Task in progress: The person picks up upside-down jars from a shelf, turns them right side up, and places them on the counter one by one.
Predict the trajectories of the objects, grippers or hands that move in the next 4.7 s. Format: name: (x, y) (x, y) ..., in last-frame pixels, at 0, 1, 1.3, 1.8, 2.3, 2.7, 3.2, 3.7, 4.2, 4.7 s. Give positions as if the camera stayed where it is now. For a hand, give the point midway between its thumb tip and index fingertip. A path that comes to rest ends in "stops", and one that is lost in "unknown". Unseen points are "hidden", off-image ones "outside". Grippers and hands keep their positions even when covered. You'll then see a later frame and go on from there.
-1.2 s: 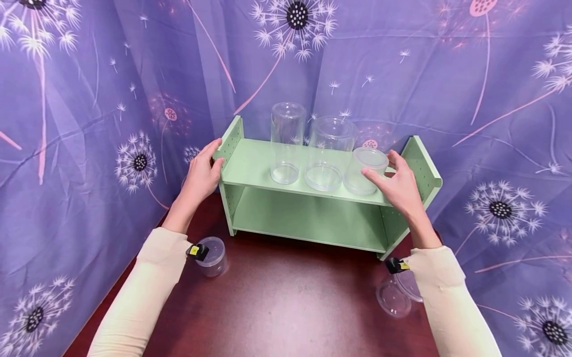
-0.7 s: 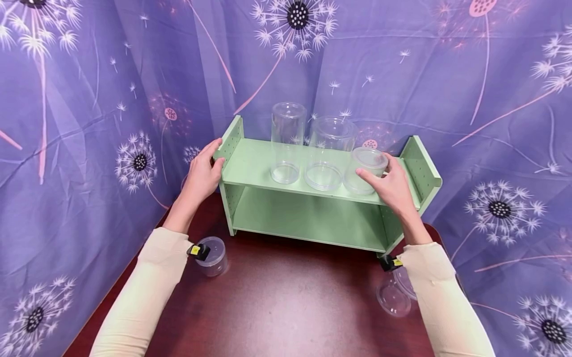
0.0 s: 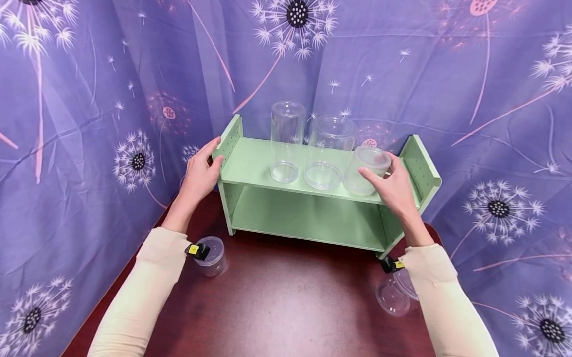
short frosted plastic jar: (366, 171) (430, 191) (432, 212) (417, 236) (405, 242) (384, 249) (358, 261) (334, 271) (322, 273) (315, 274)
left hand: (223, 145) (224, 145) (224, 145) (214, 148) (215, 171) (248, 204) (273, 239) (296, 267) (303, 278) (306, 279)
right hand: (374, 160) (441, 183) (445, 204) (429, 229) (417, 237) (396, 245) (371, 256) (349, 266) (337, 269) (330, 272)

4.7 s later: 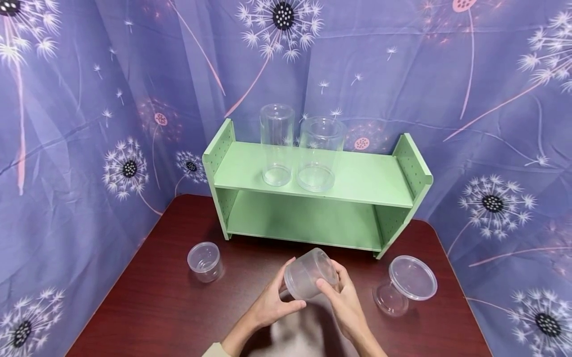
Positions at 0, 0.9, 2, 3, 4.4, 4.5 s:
short frosted plastic jar: (310, 274) (296, 267) (260, 245) (239, 239) (245, 263) (245, 264)
left hand: (302, 279) (286, 268) (249, 244) (236, 233) (248, 257) (248, 259)
right hand: (324, 271) (328, 262) (427, 194) (423, 167) stops

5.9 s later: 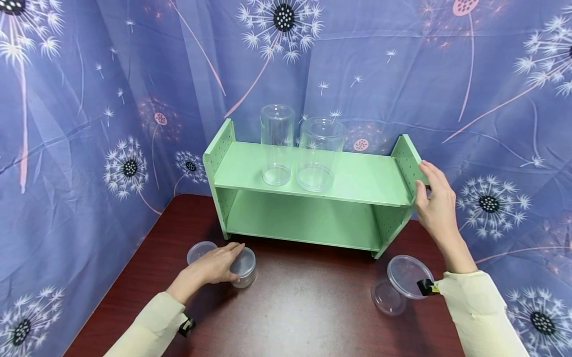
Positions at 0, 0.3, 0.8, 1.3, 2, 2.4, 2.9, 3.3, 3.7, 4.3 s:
tall narrow clear jar: (277, 145) (277, 145) (277, 145) (277, 145) (277, 145) (277, 145) (277, 145) (277, 145) (272, 146) (258, 153)
left hand: (243, 262) (242, 260) (247, 224) (246, 175) (259, 133) (270, 122) (277, 117) (284, 120) (280, 121) (261, 125)

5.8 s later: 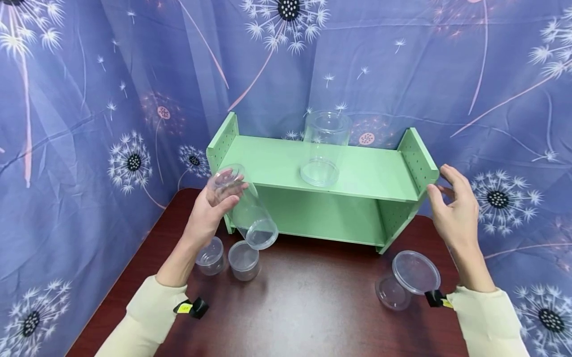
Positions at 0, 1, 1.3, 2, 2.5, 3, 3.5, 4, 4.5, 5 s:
tall narrow clear jar: (245, 206) (271, 230) (281, 234) (298, 239) (303, 241) (304, 242) (311, 242) (324, 246) (347, 238) (375, 230)
left hand: (239, 183) (260, 208) (271, 212) (287, 216) (291, 218) (293, 218) (283, 213) (258, 195) (226, 164) (208, 137)
right hand: (439, 176) (378, 244) (357, 253) (330, 262) (326, 261) (324, 265) (333, 265) (353, 262) (382, 250) (417, 236)

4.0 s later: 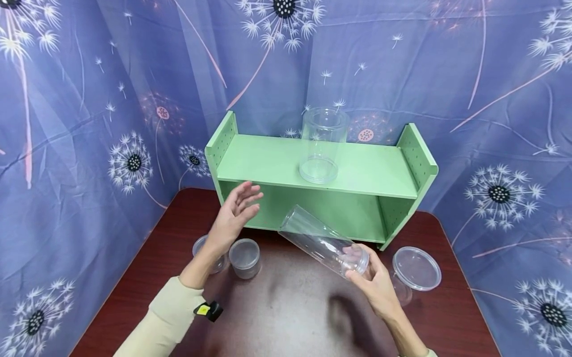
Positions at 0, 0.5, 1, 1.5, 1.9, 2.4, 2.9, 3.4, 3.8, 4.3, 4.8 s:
tall narrow clear jar: (324, 243) (345, 235) (374, 227) (393, 218) (391, 220) (375, 241) (366, 256) (362, 268) stops
left hand: (257, 193) (224, 163) (205, 137) (213, 135) (218, 139) stops
right hand: (352, 259) (381, 246) (415, 233) (438, 217) (424, 214) (389, 228) (371, 243) (366, 253) (366, 256) (367, 257) (384, 217)

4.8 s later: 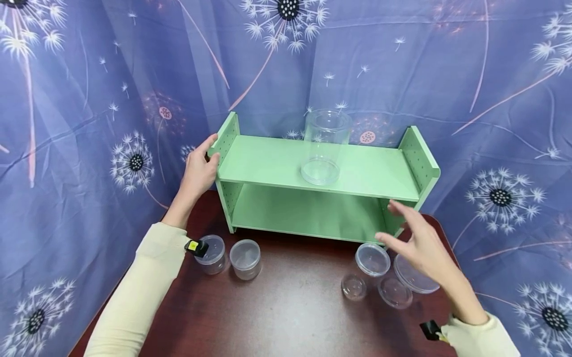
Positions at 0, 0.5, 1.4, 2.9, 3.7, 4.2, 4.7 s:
large wide clear jar: (324, 148) (324, 148) (324, 148) (333, 151) (356, 182) (366, 211) (359, 230)
left hand: (220, 142) (220, 142) (221, 142) (220, 142) (220, 141) (216, 144) (206, 154)
right hand: (387, 219) (394, 154) (348, 129) (346, 130) (374, 163) (386, 199) (382, 219)

